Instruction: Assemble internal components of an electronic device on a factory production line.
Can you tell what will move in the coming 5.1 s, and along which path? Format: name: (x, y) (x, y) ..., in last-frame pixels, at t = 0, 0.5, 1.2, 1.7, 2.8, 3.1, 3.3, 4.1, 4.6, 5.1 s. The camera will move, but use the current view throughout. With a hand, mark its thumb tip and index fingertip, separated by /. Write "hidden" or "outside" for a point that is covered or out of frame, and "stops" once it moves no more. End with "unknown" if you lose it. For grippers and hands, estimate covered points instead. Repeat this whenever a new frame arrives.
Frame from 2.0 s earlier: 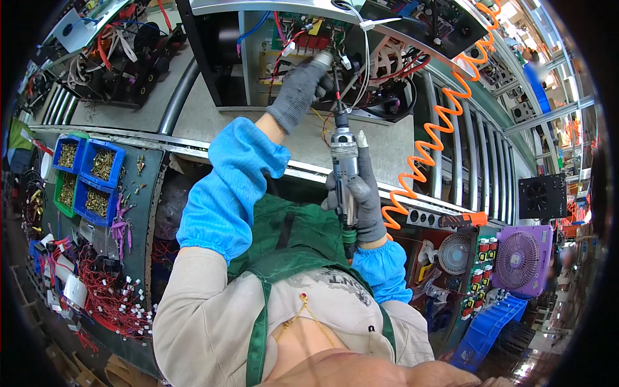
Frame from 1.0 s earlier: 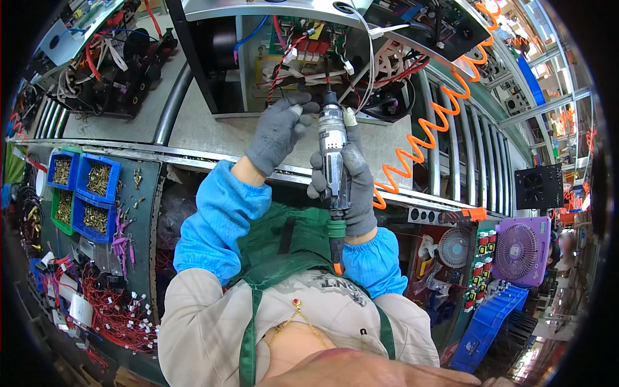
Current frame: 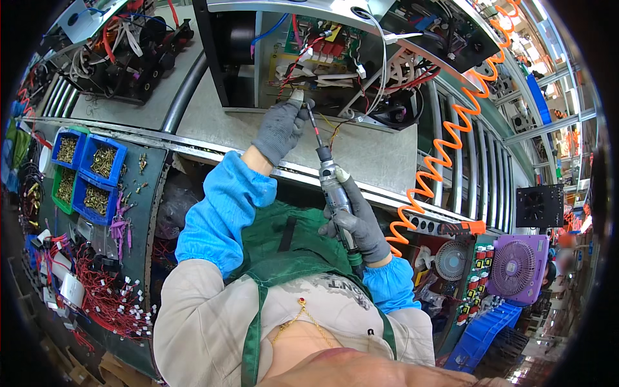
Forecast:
silver pneumatic screwdriver: (336, 193) (334, 196) (367, 188) (323, 167) (306, 150) (300, 153) (302, 149) (306, 150) (305, 192) (309, 188)
left hand: (298, 94)/(309, 105) (299, 92)/(308, 104) (321, 82)/(327, 71) (300, 78)/(297, 70) (310, 85)/(302, 80) (310, 85)/(304, 80) (315, 79)/(309, 80) (302, 95)/(300, 92) (243, 90)/(273, 97) (267, 111)/(273, 108)
right hand: (340, 218)/(338, 173) (341, 222)/(336, 173) (380, 225)/(377, 169) (329, 185)/(330, 140) (329, 159)/(324, 120) (295, 155)/(316, 121) (317, 154)/(321, 116) (319, 158)/(319, 121) (315, 212)/(311, 165) (319, 207)/(316, 162)

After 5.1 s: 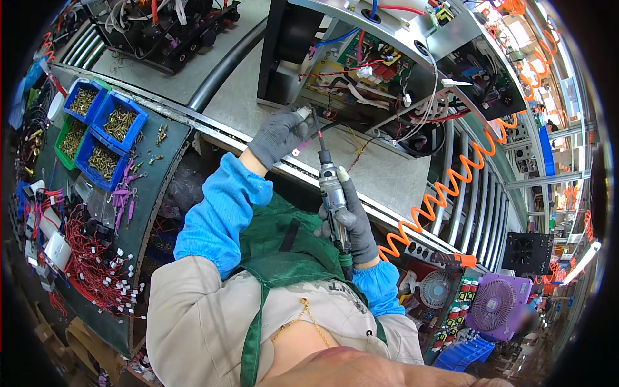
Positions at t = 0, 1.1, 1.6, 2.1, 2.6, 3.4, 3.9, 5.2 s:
silver pneumatic screwdriver: (333, 195) (333, 198) (335, 199) (356, 189) (360, 182) (375, 166) (356, 159) (353, 156)
left hand: (301, 112)/(307, 111) (310, 101)/(313, 104) (310, 94)/(311, 97) (323, 58)/(316, 56) (337, 64)/(333, 60) (339, 66)/(338, 57) (343, 65)/(340, 51) (343, 90)/(340, 71)
right hand: (342, 216)/(340, 172) (341, 220)/(338, 174) (352, 222)/(345, 173) (368, 214)/(367, 168) (375, 205)/(375, 161) (401, 180)/(383, 143) (350, 167)/(371, 131) (367, 165)/(373, 126)

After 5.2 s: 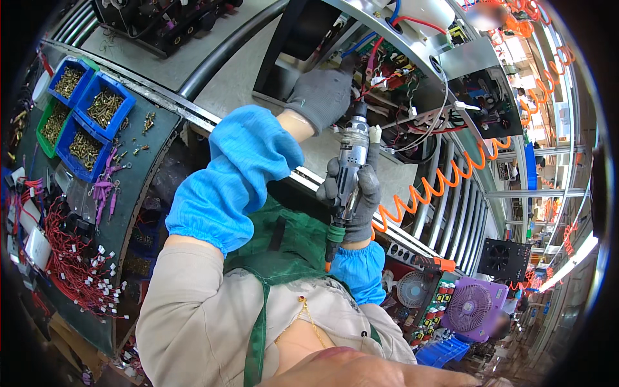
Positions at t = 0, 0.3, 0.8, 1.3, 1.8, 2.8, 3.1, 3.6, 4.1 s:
silver pneumatic screwdriver: (351, 163) (343, 161) (339, 159) (341, 159) (342, 159) (342, 157) (342, 158) (351, 204) (341, 192)
left hand: (342, 91)/(341, 72) (345, 90)/(346, 56) (346, 90)/(346, 62) (343, 90)/(346, 57) (341, 89)/(346, 55) (337, 89)/(346, 60) (337, 91)/(348, 62) (358, 136)/(359, 124) (305, 103)/(312, 100)
right hand: (367, 174)/(372, 133) (363, 169)/(366, 131) (355, 164)/(365, 128) (353, 161)/(362, 127) (356, 158)/(367, 126) (355, 157)/(364, 127) (356, 157)/(365, 127) (361, 238)/(369, 179) (355, 218)/(359, 167)

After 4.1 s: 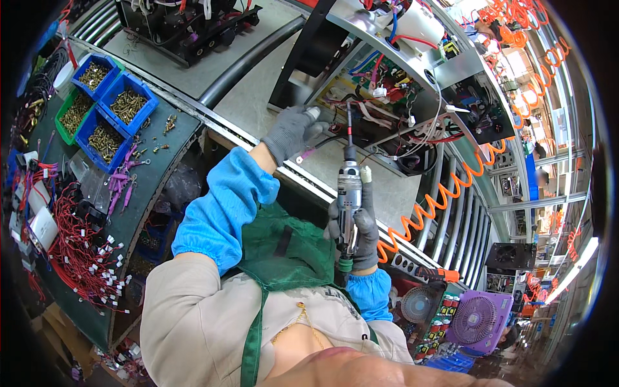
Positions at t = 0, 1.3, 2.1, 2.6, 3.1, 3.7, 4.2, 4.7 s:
silver pneumatic screwdriver: (349, 193) (329, 201) (328, 196) (344, 192) (351, 184) (349, 164) (343, 156) (347, 157)
left hand: (317, 115)/(323, 113) (307, 95)/(317, 108) (328, 89)/(323, 107) (353, 100)/(355, 113) (378, 100)/(369, 112) (368, 93)/(364, 95) (353, 67)/(376, 58) (352, 60)/(365, 54)
right hand: (362, 215)/(365, 172) (348, 219)/(337, 173) (334, 220)/(340, 174) (353, 217)/(355, 172) (360, 192)/(371, 160) (355, 165)/(368, 136) (353, 157)/(367, 130) (362, 158)/(360, 129)

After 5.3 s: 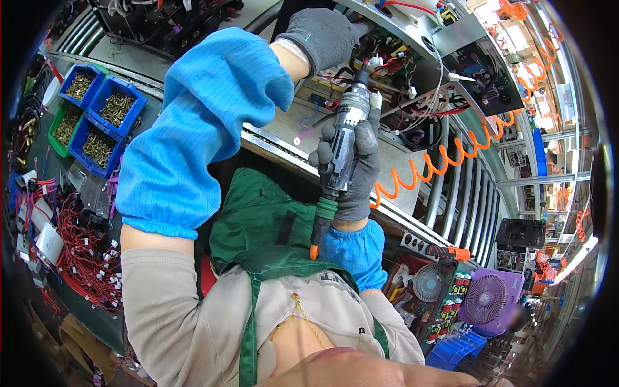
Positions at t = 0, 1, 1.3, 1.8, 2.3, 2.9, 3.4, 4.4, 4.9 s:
silver pneumatic screwdriver: (346, 134) (331, 181) (330, 183) (329, 186) (326, 187) (322, 192) stops
left hand: (339, 33)/(361, 25) (304, 106)/(305, 101) (305, 90)/(308, 88) (306, 90)/(304, 85) (305, 85)/(306, 85) (306, 87)/(306, 86) (298, 101)/(307, 104) (303, 110)/(305, 103) (302, 113)/(304, 107)
right hand: (365, 128)/(366, 99) (341, 199)/(345, 155) (341, 198)/(341, 158) (336, 201)/(338, 160) (334, 203)/(333, 160) (338, 209)/(327, 165) (331, 207)/(326, 168) (331, 211)/(321, 175) (331, 211)/(325, 173)

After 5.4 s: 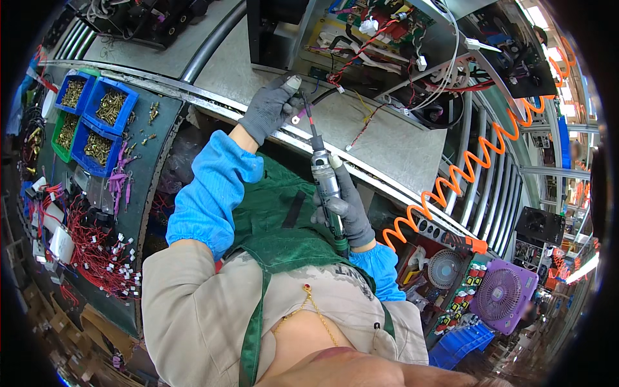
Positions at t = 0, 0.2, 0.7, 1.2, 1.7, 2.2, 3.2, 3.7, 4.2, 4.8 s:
silver pneumatic screwdriver: (326, 183) (324, 183) (328, 181) (337, 174) (336, 163) (336, 145) (331, 149) (331, 137) (329, 135) (313, 135)
left hand: (297, 81)/(301, 82) (301, 80)/(305, 82) (301, 85)/(303, 85) (312, 78)/(312, 76) (319, 70)/(316, 69) (319, 60)/(321, 47) (317, 68)/(321, 46) (316, 56)/(323, 38) (319, 60)/(320, 51) (317, 53)/(317, 43)
right hand: (332, 203)/(332, 157) (329, 203)/(330, 156) (336, 201)/(333, 157) (345, 195)/(346, 147) (341, 177)/(347, 134) (340, 156)/(344, 116) (331, 158)/(344, 120) (329, 148)/(342, 107) (340, 137)/(340, 102) (314, 129)/(330, 101)

